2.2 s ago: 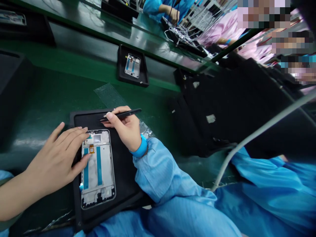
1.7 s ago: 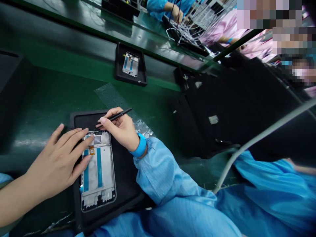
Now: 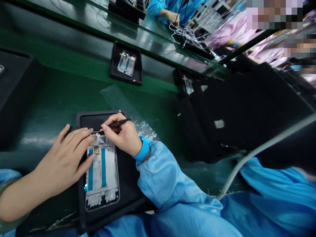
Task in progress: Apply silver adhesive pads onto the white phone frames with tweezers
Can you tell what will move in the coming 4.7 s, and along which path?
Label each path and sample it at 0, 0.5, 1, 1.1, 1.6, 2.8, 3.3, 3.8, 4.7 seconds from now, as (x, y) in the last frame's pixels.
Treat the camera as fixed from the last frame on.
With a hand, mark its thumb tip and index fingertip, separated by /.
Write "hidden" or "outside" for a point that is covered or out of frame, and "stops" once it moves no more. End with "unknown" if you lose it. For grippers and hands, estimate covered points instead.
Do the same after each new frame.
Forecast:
black tweezers: (114, 124) (115, 124) (122, 124) (124, 124) (130, 124) (121, 129) (102, 137) (123, 118) (121, 124)
left hand: (93, 156)/(96, 139) (93, 156)/(95, 139) (94, 153)/(94, 139) (95, 151)/(94, 137) (91, 139)/(92, 137) unknown
right hand: (102, 127)/(106, 126) (102, 126)/(106, 126) (104, 126)/(109, 127) (107, 125)/(112, 125) (112, 125)/(116, 124) (106, 134)/(115, 131) (91, 138)/(92, 134) (122, 111)/(112, 117) (109, 125)/(115, 124)

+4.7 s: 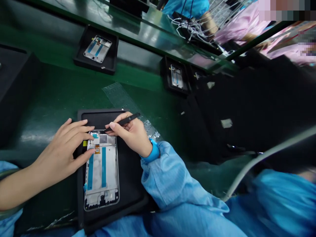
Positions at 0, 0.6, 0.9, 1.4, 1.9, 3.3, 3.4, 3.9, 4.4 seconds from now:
black tweezers: (121, 122) (120, 126) (120, 126) (119, 126) (118, 122) (120, 125) (120, 125) (118, 127) (116, 128)
left hand: (92, 152)/(93, 140) (92, 153)/(92, 141) (92, 153)/(94, 141) (90, 149)/(99, 138) (91, 149)/(100, 135) stops
right hand: (108, 123)/(115, 123) (106, 128)/(112, 126) (106, 129)/(112, 127) (107, 128)/(111, 127) (105, 124)/(111, 121) (105, 127)/(113, 122) (104, 129)/(111, 124) (103, 130)/(109, 126) (103, 130)/(108, 127)

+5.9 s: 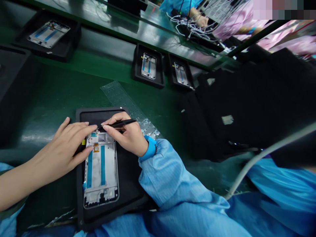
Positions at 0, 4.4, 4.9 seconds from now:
black tweezers: (118, 124) hidden (118, 189)
black foam tray: (181, 74) (158, 70) (110, 128)
white phone frame with blue strips: (181, 74) (163, 69) (117, 125)
right hand: (104, 127)/(108, 125) (165, 87)/(164, 83) (127, 171)/(124, 166)

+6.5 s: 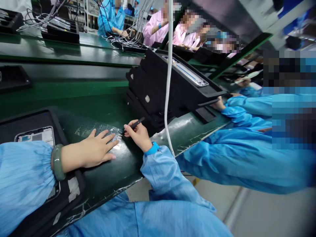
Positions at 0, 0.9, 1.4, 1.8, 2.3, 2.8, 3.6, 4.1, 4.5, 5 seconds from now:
black tweezers: (133, 126) (127, 113) (129, 121) (129, 120) (122, 112) (121, 105) (44, 113) (49, 104) (34, 115) (34, 117)
small silver adhesive pad: hidden hidden hidden hidden (118, 129) (108, 119) (22, 133) (18, 125) (11, 140) (14, 140)
left hand: (115, 156)/(119, 142) (110, 150)/(115, 136) (115, 148)/(120, 140) (116, 148)/(121, 139) (111, 146)/(117, 134) (111, 143)/(114, 134) (34, 138)/(38, 151) (31, 149)/(32, 133) (18, 160)/(16, 152) (17, 161)/(16, 152)
right hand: (124, 125)/(128, 126) (118, 117)/(120, 115) (121, 125)/(122, 121) (121, 124)/(122, 121) (116, 117)/(116, 114) (112, 105)/(114, 104) (14, 125)/(22, 118) (25, 104)/(40, 108) (4, 122)/(26, 124) (4, 127)/(26, 126)

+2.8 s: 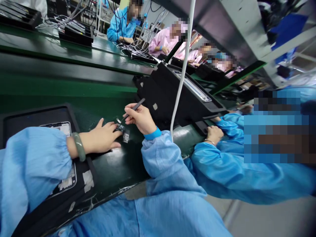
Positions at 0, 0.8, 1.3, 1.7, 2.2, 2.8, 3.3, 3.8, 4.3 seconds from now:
black tweezers: (132, 110) (76, 110) (73, 102) (58, 110) (56, 112) (57, 114) (52, 105) (53, 113) (51, 114)
small silver adhesive pad: (118, 121) (52, 125) (45, 118) (36, 131) (38, 132) hidden hidden hidden hidden
left hand: (119, 144)/(121, 136) (61, 132)/(59, 144) (48, 141)/(48, 126) (37, 151)/(34, 142) (36, 151)/(35, 143) (35, 151)/(45, 139) (37, 151)/(44, 137) stops
right hand: (124, 109)/(125, 108) (51, 118)/(56, 112) (54, 99)/(63, 104) (33, 114)/(48, 117) (32, 118)/(47, 119) (33, 121)/(46, 121) (29, 110)/(45, 110) (30, 122)/(42, 120) (29, 123)/(39, 121)

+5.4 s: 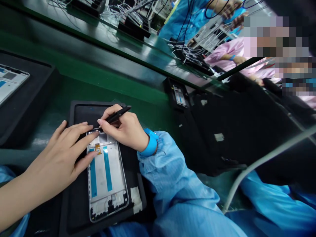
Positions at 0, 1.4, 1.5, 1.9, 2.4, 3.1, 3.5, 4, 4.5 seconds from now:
black tweezers: (115, 117) (115, 114) (116, 114) (116, 113) (114, 117) (116, 121) (122, 134) (121, 126) (122, 129)
right hand: (97, 121)/(102, 121) (97, 121)/(103, 119) (97, 120)/(104, 118) (96, 120)/(104, 117) (97, 123)/(102, 120) (97, 125)/(102, 122) (102, 137)/(101, 134) (100, 131)/(104, 127) (99, 133)/(104, 129)

